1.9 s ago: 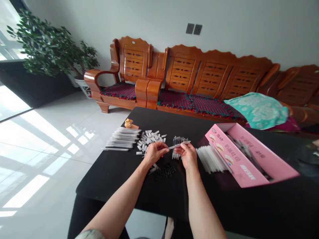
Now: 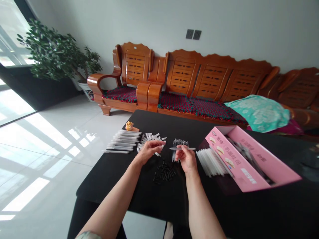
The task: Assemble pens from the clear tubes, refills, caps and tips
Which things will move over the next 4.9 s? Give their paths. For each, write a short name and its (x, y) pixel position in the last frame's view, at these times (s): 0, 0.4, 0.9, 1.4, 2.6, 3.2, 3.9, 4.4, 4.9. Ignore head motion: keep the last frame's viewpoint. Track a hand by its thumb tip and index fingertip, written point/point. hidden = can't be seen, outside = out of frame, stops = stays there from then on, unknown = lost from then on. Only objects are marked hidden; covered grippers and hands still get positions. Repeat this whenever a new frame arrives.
frosted pen cap: (161, 144) (162, 148) (165, 150) (168, 152) hidden hidden hidden hidden hidden
clear pen tube: hidden hidden hidden hidden hidden hidden (195, 156) (189, 154) (181, 152)
left hand: (163, 148)/(165, 144) (162, 148)/(160, 147) (166, 150)/(166, 150) (169, 154)/(169, 159) unknown
right hand: (182, 146)/(179, 146) (180, 147)/(178, 147) (176, 148)/(175, 148) (177, 147)/(175, 149) (182, 145)/(179, 143) (185, 145)/(183, 144) (196, 158)/(198, 159) unknown

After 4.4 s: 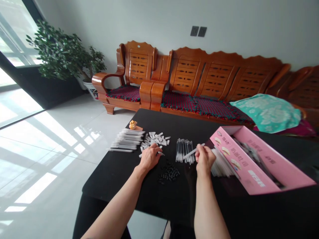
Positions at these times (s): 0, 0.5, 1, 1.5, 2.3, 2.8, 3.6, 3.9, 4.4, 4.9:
clear pen tube: (193, 154) (185, 152) (185, 151) (191, 149) (193, 149) (194, 147) stops
thin pen refill: hidden hidden hidden (177, 151) (171, 146) (156, 147) (156, 147) (157, 146) (158, 147) (161, 148)
left hand: (160, 154)/(163, 152) (166, 159)/(170, 159) (165, 154)/(166, 151) (178, 161)/(180, 155) (168, 154)/(172, 153) (158, 147)/(161, 146) (160, 147)/(162, 147) (161, 147)/(162, 147) (161, 146)/(162, 146) (164, 147)/(164, 146)

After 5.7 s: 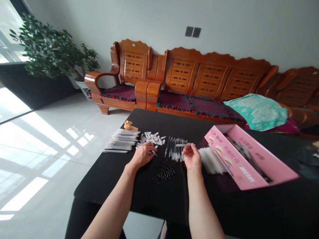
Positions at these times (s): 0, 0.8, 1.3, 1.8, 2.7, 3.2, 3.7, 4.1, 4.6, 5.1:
clear pen tube: (185, 145) (181, 146) (177, 147) (176, 147) (176, 147) (176, 147) (176, 147) (176, 147) (179, 147) (179, 147)
left hand: (152, 154)/(158, 151) (164, 152)/(165, 150) (165, 151)/(163, 150) (165, 152)/(164, 151) (166, 151)/(164, 150) (165, 151)/(163, 148) (164, 149)/(164, 150) (166, 152)/(164, 153) (153, 142)/(154, 142) (158, 152)/(155, 150)
right hand: (192, 143)/(189, 144) (188, 144)/(186, 144) (183, 144)/(181, 144) (182, 144)/(180, 145) (182, 143)/(181, 146) (182, 143)/(181, 146) (182, 143)/(181, 146) (182, 143)/(180, 146) (185, 143)/(183, 146) (185, 143)/(183, 146)

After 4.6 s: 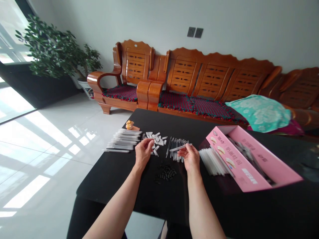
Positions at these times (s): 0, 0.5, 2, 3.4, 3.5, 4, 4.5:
clear pen tube: (180, 147) (181, 148) (181, 148) (162, 137) (140, 135) (127, 138) hidden
frosted pen cap: hidden (155, 150) (166, 150) (149, 140) hidden hidden hidden
left hand: (155, 142)/(155, 142) (159, 153)/(157, 150) (165, 150)/(163, 150) (151, 139)/(151, 139) (136, 134)/(137, 135) (116, 133)/(115, 132) (154, 142)/(156, 141)
right hand: (187, 144)/(185, 146) (187, 144)/(185, 147) (177, 147)/(176, 147) (181, 145)/(177, 144) stops

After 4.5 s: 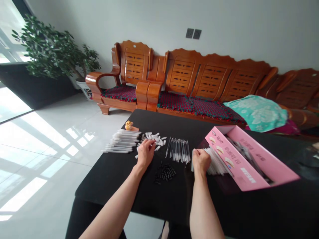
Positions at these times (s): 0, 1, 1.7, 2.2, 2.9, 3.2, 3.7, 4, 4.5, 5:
clear pen tube: hidden (186, 150) (193, 146) (193, 146) (191, 146) (179, 149) (183, 150) (184, 151) (183, 151) (176, 150)
thin pen refill: hidden (167, 148) (156, 149) (158, 150) (159, 151) (167, 156) hidden hidden hidden hidden
small black pen tip: hidden hidden hidden hidden hidden hidden hidden (164, 162) (162, 155) (165, 154)
left hand: (153, 143)/(155, 141) (167, 157)/(165, 158) (156, 148)/(156, 151) (158, 151)/(158, 153) (158, 151)/(159, 153) (167, 155)/(166, 157) (159, 152)/(161, 153) (161, 163)/(166, 162) (161, 156)/(163, 155) (166, 155)/(164, 154)

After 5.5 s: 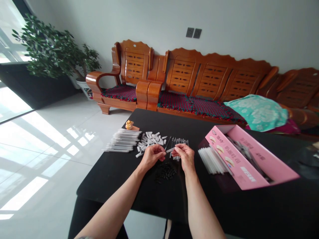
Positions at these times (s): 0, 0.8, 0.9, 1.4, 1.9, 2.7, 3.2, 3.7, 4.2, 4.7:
clear pen tube: (175, 149) (175, 149) (175, 149) (175, 148) (175, 148) (175, 149) (177, 148) (182, 147) (183, 149) (181, 147)
left hand: (167, 153)/(165, 153) (166, 153)/(165, 156) (167, 153)/(165, 153) (167, 153)/(164, 151) (166, 152)/(164, 150) (167, 154)/(164, 156) (162, 148)/(160, 150) (159, 148)/(160, 146) (162, 150)/(166, 145) (163, 147)/(161, 146)
right hand: (176, 147)/(176, 146) (176, 147)/(176, 146) (176, 147)/(176, 146) (176, 147)/(176, 146) (176, 147)/(176, 146) (175, 147)/(175, 147) (177, 147)/(178, 146) (183, 147)/(186, 144) (183, 146)/(187, 144) (182, 145)/(182, 145)

